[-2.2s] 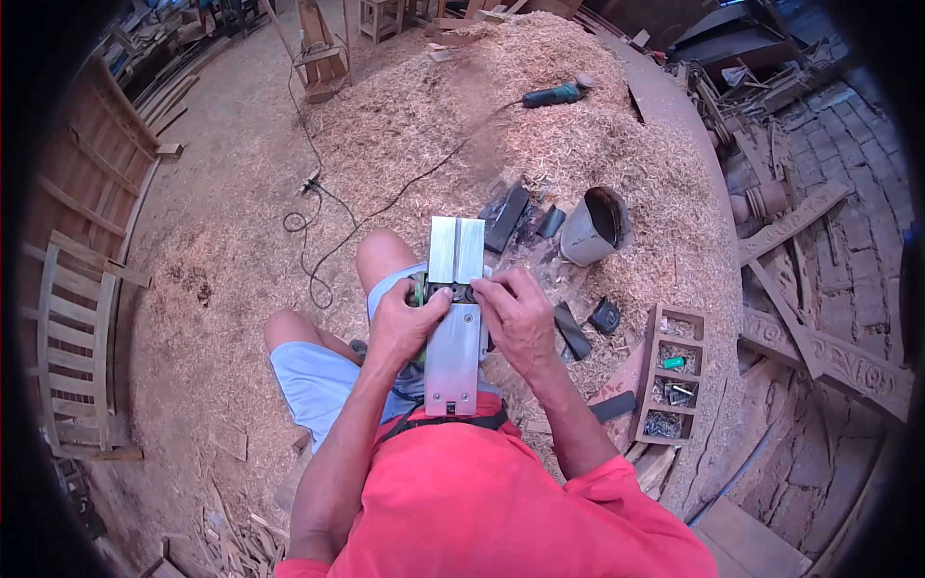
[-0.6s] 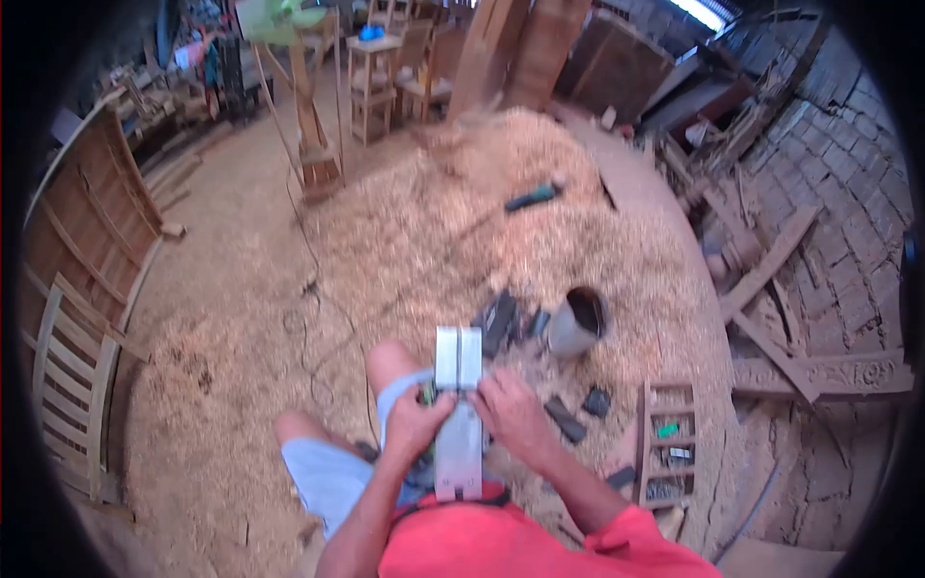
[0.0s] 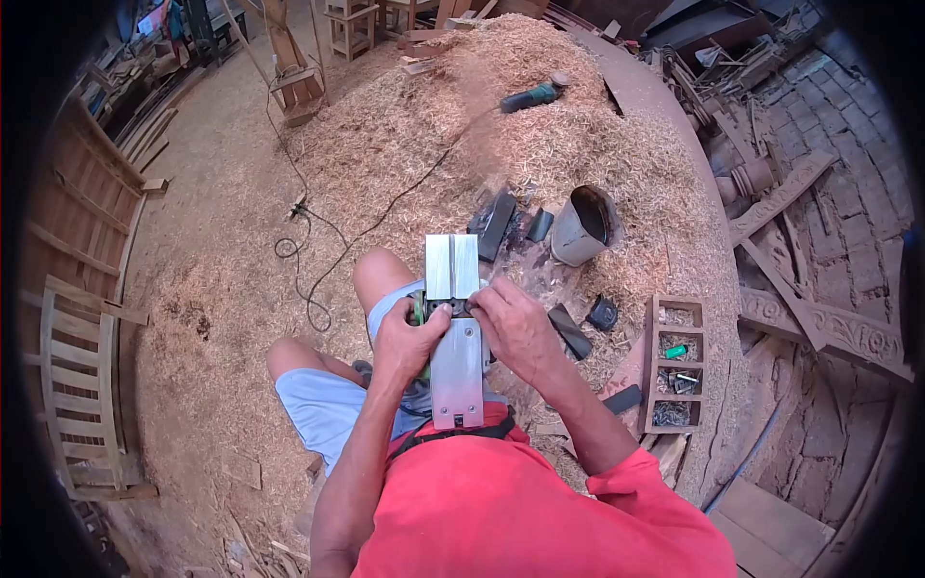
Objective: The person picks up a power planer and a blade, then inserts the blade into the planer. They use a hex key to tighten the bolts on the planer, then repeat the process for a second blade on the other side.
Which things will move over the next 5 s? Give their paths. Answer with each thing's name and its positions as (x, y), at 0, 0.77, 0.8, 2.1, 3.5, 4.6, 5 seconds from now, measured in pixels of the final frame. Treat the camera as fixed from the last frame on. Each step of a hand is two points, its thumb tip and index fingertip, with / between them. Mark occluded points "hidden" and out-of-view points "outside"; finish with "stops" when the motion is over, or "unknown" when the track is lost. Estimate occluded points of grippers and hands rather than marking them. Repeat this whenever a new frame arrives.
small dark blade bolt: (468, 306) (468, 308) (469, 308) (470, 313) (430, 306) (413, 309) (414, 310)
left hand: (446, 309)/(428, 315) (449, 311)/(428, 316) (450, 311)/(427, 317) (452, 317)/(427, 320) (404, 310)/(383, 322) (398, 313)/(380, 325) (393, 319)/(369, 334)
right hand: (479, 313)/(479, 303) (476, 313)/(480, 304) (476, 313)/(482, 305) (478, 319)/(486, 309) (439, 310)/(442, 301) (672, 409)/(675, 406) (664, 418)/(663, 418)

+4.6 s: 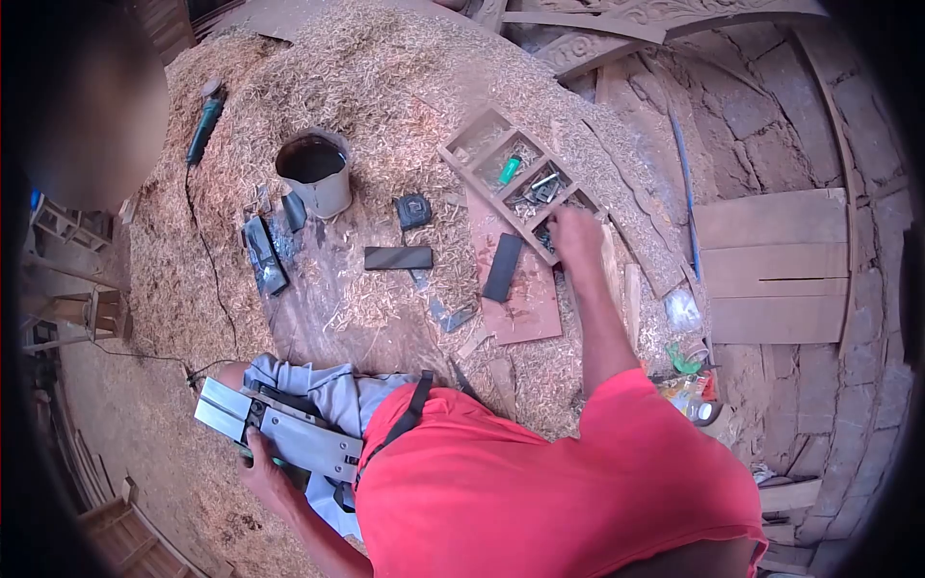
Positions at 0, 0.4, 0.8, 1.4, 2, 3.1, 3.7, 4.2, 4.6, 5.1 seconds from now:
small dark blade bolt: hidden hidden hidden (271, 406) (248, 427) (248, 423) hidden hidden hidden hidden
right hand: (552, 226)/(554, 219) (560, 233)/(561, 233) (559, 205)/(566, 203) (263, 394)/(255, 391) (259, 418)/(247, 419) (254, 426)/(249, 407) stops

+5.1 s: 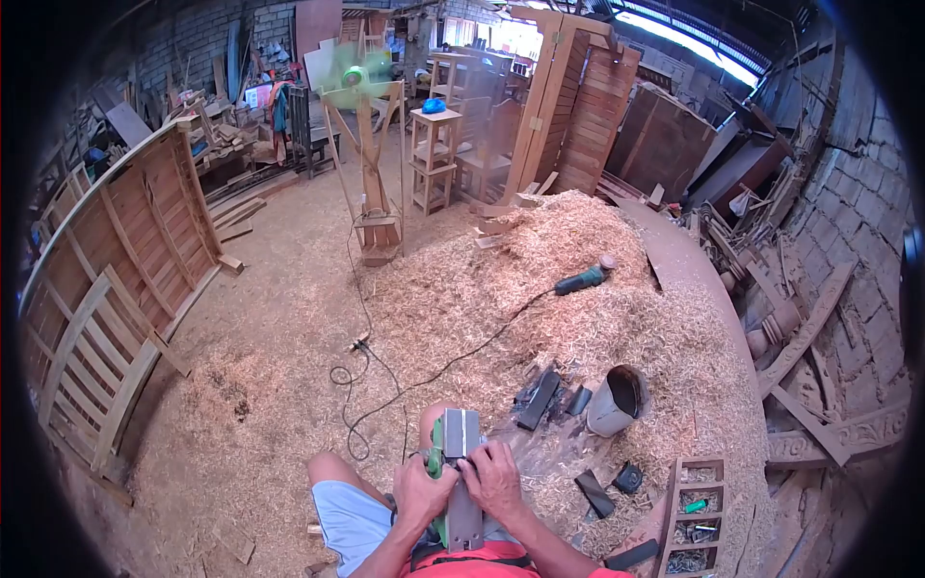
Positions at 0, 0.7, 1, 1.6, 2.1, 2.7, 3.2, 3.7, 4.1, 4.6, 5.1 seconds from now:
right hand: (461, 463)/(472, 459) (461, 461)/(472, 457) (462, 463)/(474, 459) (468, 462)/(477, 456) (456, 467)/(467, 456) (685, 556)/(686, 553) (676, 556)/(683, 553) (682, 553)/(687, 553) (648, 496)/(649, 492) (467, 469)/(463, 459) (462, 471)/(463, 463)

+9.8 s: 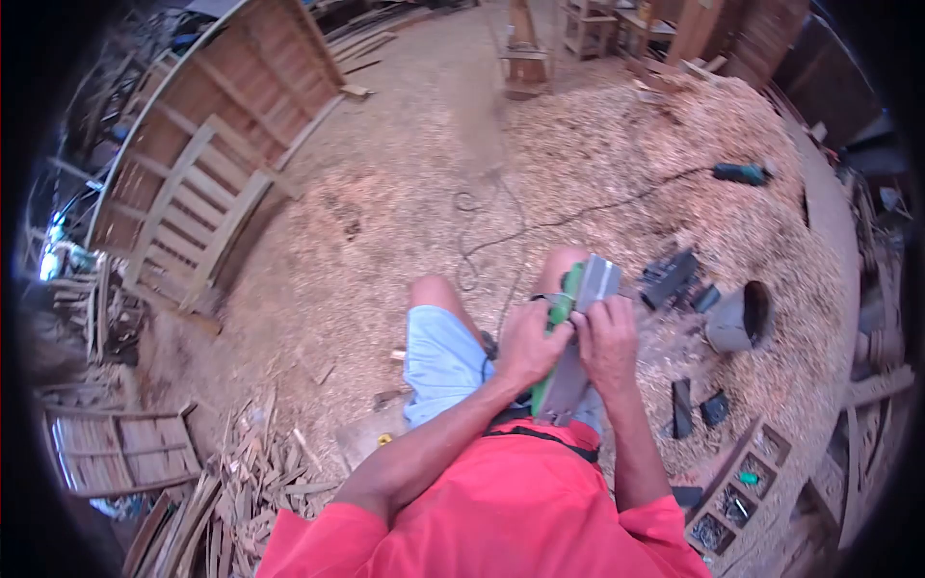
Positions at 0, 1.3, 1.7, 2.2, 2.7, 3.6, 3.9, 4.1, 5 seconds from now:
right hand: (578, 317)/(590, 317) (583, 319)/(594, 319) (577, 324)/(588, 317) (579, 321)/(592, 318) (583, 321)/(595, 320) (601, 336)/(609, 328) stops

